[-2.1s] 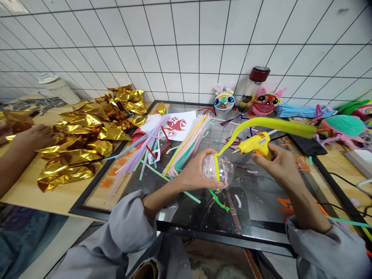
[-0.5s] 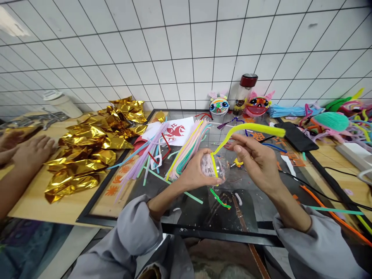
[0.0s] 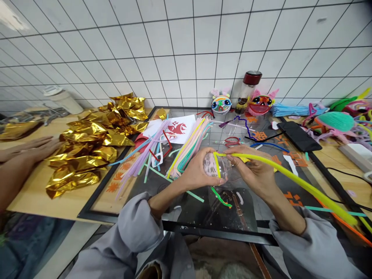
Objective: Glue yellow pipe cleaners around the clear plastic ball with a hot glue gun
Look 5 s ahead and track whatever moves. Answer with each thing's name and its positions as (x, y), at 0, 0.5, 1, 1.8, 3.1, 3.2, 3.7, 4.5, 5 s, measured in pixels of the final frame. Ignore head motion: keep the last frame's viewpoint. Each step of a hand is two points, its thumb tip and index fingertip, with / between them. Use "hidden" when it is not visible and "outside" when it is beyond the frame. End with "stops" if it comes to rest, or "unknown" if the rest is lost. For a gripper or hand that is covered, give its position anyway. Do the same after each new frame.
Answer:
yellow pipe cleaner: (264, 160) (266, 173) (264, 185) (256, 195) (242, 204) stops
right hand: (230, 157)/(224, 156) (230, 163)/(224, 164) (232, 168)/(223, 169) (226, 173)/(221, 172) stops

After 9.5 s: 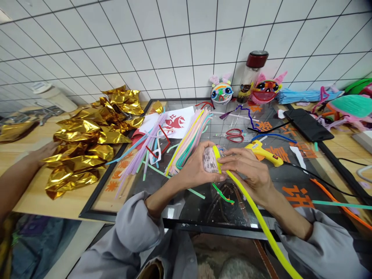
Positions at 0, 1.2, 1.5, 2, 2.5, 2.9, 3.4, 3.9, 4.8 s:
yellow pipe cleaner: (252, 203) (253, 202) (261, 201) (242, 201) (235, 148) (229, 136) (232, 141) (223, 133) (204, 112)
yellow hot glue gun: (264, 152) (264, 152) (264, 152) (264, 152) (264, 152) (264, 152) (264, 152) (264, 152) (262, 139)
left hand: (225, 180)/(215, 147) (226, 180)/(222, 153) (226, 192)/(224, 152) (223, 182)/(223, 152) (225, 183)/(218, 149) (224, 182)/(217, 149) (224, 181)/(217, 149) (222, 178)/(214, 148) (220, 170)/(208, 143)
right hand: (226, 172)/(221, 171) (227, 171)/(220, 171) (227, 170)/(222, 169) (227, 169)/(220, 164) (235, 156)/(238, 142) (238, 154)/(244, 141) (238, 153)/(244, 149) (271, 135)/(267, 137) (261, 147)/(268, 144)

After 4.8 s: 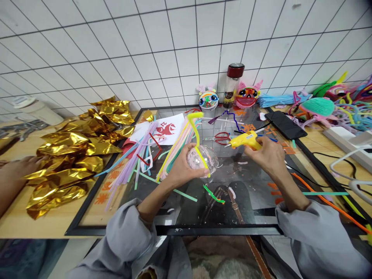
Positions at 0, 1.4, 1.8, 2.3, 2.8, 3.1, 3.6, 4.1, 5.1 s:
clear plastic ball: (202, 161) (208, 167) stops
yellow pipe cleaner: (191, 119) (217, 131) (212, 130) (217, 129) (220, 134) (221, 137) (223, 134) (223, 135) (225, 137)
yellow hot glue gun: (246, 140) (239, 144) stops
left hand: (209, 172)/(198, 147) (215, 183)/(206, 152) stops
right hand: (247, 147)/(253, 144) (236, 151)/(245, 149) (237, 151)/(244, 148) (238, 151)/(246, 149) (243, 152)/(248, 150) (241, 151)/(246, 149) (242, 151)/(248, 149) stops

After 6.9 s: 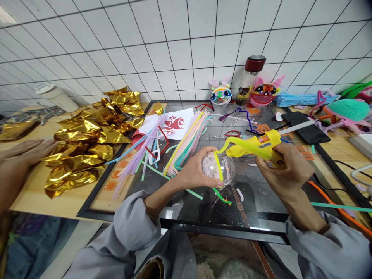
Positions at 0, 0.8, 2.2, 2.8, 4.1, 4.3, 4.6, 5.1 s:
yellow pipe cleaner: (237, 141) (238, 143) (239, 145) (239, 146) (239, 145) (231, 136) (225, 130) (223, 127)
yellow hot glue gun: (259, 146) (258, 145) (259, 145) (259, 145) (261, 137) (257, 142) (253, 148) (259, 149)
left hand: (224, 186)/(218, 152) (223, 187)/(218, 152) (223, 187)/(219, 152) (224, 188)/(219, 152) (223, 188)/(219, 152) (223, 185)/(217, 151) (220, 180)/(213, 150) (219, 178)/(211, 149)
right hand: (260, 154)/(266, 153) (259, 153)/(265, 149) (259, 153)/(265, 151) (259, 153)/(265, 151) (258, 147)/(265, 141) (257, 148)/(262, 144) (253, 153)/(260, 150) (256, 150)/(259, 134)

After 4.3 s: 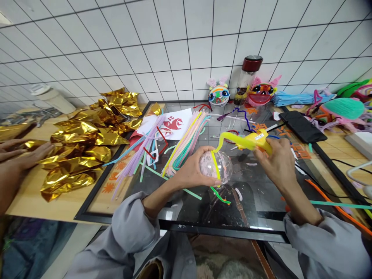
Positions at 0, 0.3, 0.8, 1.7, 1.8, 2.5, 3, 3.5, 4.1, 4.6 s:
yellow pipe cleaner: (229, 136) (223, 129) (221, 127) (230, 152) (241, 142) (252, 155) (251, 161) (250, 164) stops
yellow hot glue gun: (255, 141) (251, 147) (257, 148) stops
left hand: (221, 185)/(215, 151) (219, 180)/(211, 150) (218, 178)/(210, 149) (221, 181)/(214, 149) stops
right hand: (255, 148)/(260, 143) (251, 153)/(258, 149) (253, 149)/(256, 133) (222, 152)/(216, 149) (224, 151)/(219, 155) (228, 159)/(219, 159) (228, 163)/(218, 163) (227, 166)/(216, 163) stops

